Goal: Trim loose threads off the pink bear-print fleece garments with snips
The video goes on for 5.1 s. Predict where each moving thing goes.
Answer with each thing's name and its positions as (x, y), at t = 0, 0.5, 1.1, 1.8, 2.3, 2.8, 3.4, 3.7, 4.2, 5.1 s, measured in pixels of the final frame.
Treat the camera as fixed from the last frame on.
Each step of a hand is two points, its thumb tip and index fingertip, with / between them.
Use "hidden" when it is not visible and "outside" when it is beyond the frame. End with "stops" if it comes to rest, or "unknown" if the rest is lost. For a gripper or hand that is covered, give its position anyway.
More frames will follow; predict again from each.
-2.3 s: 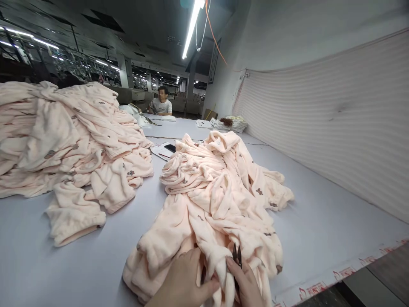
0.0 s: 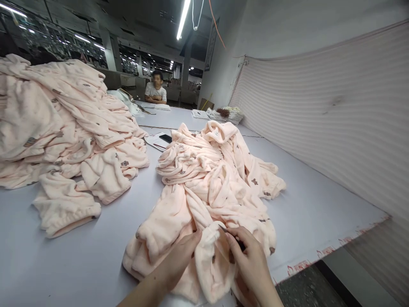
black thread snips: (234, 237) (216, 226) (206, 226) (197, 234) (190, 234) (195, 237) (206, 226) (208, 223) (201, 230) (191, 243)
pink bear-print fleece garment: (212, 252) (202, 230) (188, 226) (188, 223) (184, 223) (188, 223) (188, 225) stops
left hand: (203, 229)/(214, 230) (140, 246)/(135, 234) (174, 233)/(178, 224) (171, 231)/(177, 226) (165, 230)/(174, 233) (171, 226)/(176, 227) (178, 217)/(183, 215) (179, 218)/(186, 214) (184, 229)/(187, 207) (183, 218)/(181, 200)
right hand: (227, 235)/(223, 233) (213, 226)/(212, 226) (197, 227)/(197, 224) (197, 236)/(193, 228) (187, 234)/(184, 235) (195, 239)/(194, 230) (200, 224)/(196, 222) (203, 222)/(198, 223) (200, 226)/(195, 224) (189, 244)/(186, 234)

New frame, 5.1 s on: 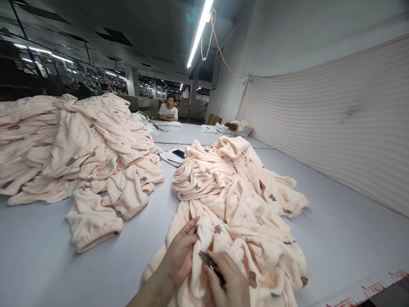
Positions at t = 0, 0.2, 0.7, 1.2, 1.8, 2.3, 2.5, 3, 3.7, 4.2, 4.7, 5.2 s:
black thread snips: (212, 265) (215, 267) (188, 278) (219, 259) (215, 258) (209, 258) (210, 260) (212, 268) (203, 254) (212, 251) (198, 249) (194, 246)
pink bear-print fleece garment: (206, 247) (207, 248) (208, 247) (200, 253) (202, 256) (200, 253) (200, 256) (202, 255) (188, 253) (191, 250) (184, 246) (181, 247)
left hand: (202, 237)/(199, 217) (202, 236)/(200, 217) (202, 218)/(204, 213) (190, 261)/(188, 263) (198, 262)/(201, 260) (195, 245)/(201, 252) (196, 243)/(204, 249) (193, 236)/(202, 235) (157, 255)/(156, 248) (163, 269)/(172, 262) (167, 258)/(173, 248) (176, 230)/(185, 234)
right hand: (210, 267)/(205, 254) (211, 265)/(207, 251) (182, 281)/(182, 277) (218, 262)/(211, 256) (219, 261)/(212, 250) (210, 261)/(205, 255) (210, 257)/(206, 250) (211, 273)/(207, 262) (192, 250)/(193, 256) (209, 255)/(207, 245) (197, 254)/(195, 242) (193, 248)/(191, 236)

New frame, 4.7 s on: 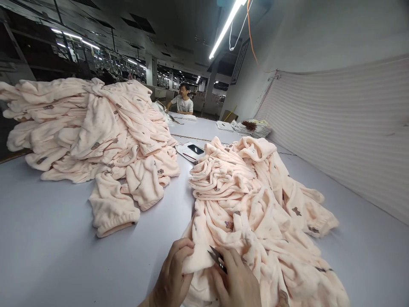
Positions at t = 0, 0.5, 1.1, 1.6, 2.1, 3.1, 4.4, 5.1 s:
black thread snips: (219, 260) (216, 257) (221, 256) (232, 248) (229, 267) (233, 265) (201, 266) (214, 252)
pink bear-print fleece garment: (204, 254) (203, 257) (206, 257) (209, 260) (211, 258) (215, 256) (212, 250) (204, 254)
left hand: (186, 263)/(194, 255) (200, 237)/(209, 242) (199, 232)/(213, 233) (207, 240)/(221, 244) (201, 256)/(197, 257) (211, 244)/(213, 240) (201, 212)/(205, 214) (198, 261)/(196, 263)
right hand: (218, 266)/(216, 251) (216, 259)/(213, 245) (217, 253)/(214, 243) (223, 247)/(223, 234) (218, 271)/(219, 244) (230, 266)/(224, 253) (203, 271)/(199, 261) (208, 253)/(207, 253)

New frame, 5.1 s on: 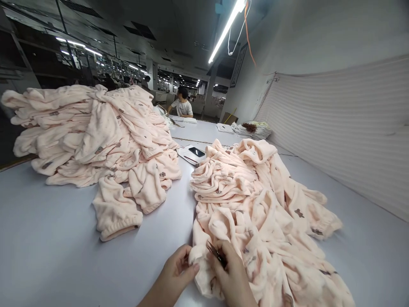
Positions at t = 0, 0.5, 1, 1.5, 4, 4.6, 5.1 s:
black thread snips: (217, 254) (216, 263) (218, 252) (222, 286) hidden outside outside
pink bear-print fleece garment: (208, 256) (209, 257) (207, 255) (210, 256) (204, 247) stops
pink bear-print fleece garment: hidden hidden hidden hidden (270, 235) (254, 252) (256, 255)
left hand: (201, 263)/(199, 265) (206, 263)/(202, 266) (201, 271)/(202, 263) (194, 256)/(184, 263) unknown
right hand: (212, 256)/(210, 255) (212, 263)/(209, 256) (215, 254)/(212, 249) (215, 284)/(213, 278) outside/(295, 300) outside outside

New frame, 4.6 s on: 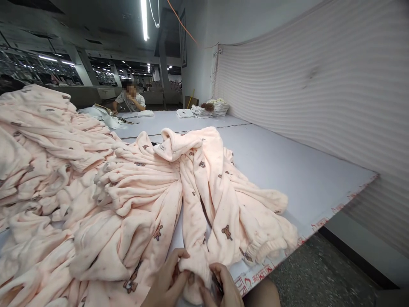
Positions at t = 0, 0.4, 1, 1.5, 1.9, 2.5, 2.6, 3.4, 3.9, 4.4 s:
black thread snips: (217, 282) (214, 283) (217, 275) (219, 273) (226, 270) (209, 280) (215, 278) (249, 252) (254, 270) (268, 262)
pink bear-print fleece garment: (201, 217) (203, 219) (203, 219) (203, 220) (204, 219) (203, 220) (204, 220) (211, 205) (217, 202) (223, 205)
left hand: (186, 268)/(189, 259) (191, 271)/(200, 258) (200, 273)/(211, 268) (200, 277)/(212, 267) (201, 279)/(213, 274) (185, 278)/(191, 265) (185, 280)/(193, 265) (225, 249)/(224, 246) (224, 251)/(233, 235) (230, 252)/(233, 247)
right hand: (206, 283)/(209, 269) (207, 278)/(213, 274) (216, 280)/(210, 264) (215, 277)/(210, 264) (213, 271)/(211, 254) (212, 281)/(208, 266) (211, 281)/(206, 268) (238, 250)/(237, 240) (259, 264)/(252, 237) (266, 264)/(264, 245)

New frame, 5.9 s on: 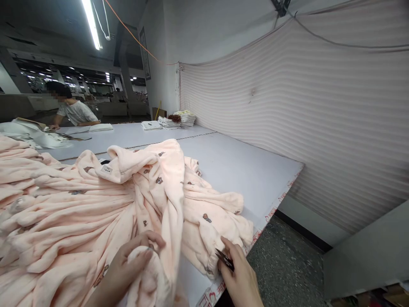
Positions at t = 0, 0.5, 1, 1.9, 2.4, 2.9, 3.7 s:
black thread snips: (225, 259) (223, 244) (208, 251) (205, 256) (214, 260) (208, 256) (200, 252)
pink bear-print fleece garment: (208, 235) (204, 238) (199, 239) (196, 239) (197, 245) (196, 244) (191, 247)
left hand: (157, 250)/(158, 259) (194, 282)/(197, 265) (180, 249)/(181, 251) (182, 268)/(186, 253) (173, 276)/(183, 259) (184, 250)/(192, 250) (177, 257)/(191, 241)
right hand: (225, 257)/(222, 242) (215, 240)/(218, 244) (211, 249)/(203, 234) (202, 256)/(196, 246) (214, 263)/(208, 248) (204, 259)/(200, 247) (197, 253)/(191, 244)

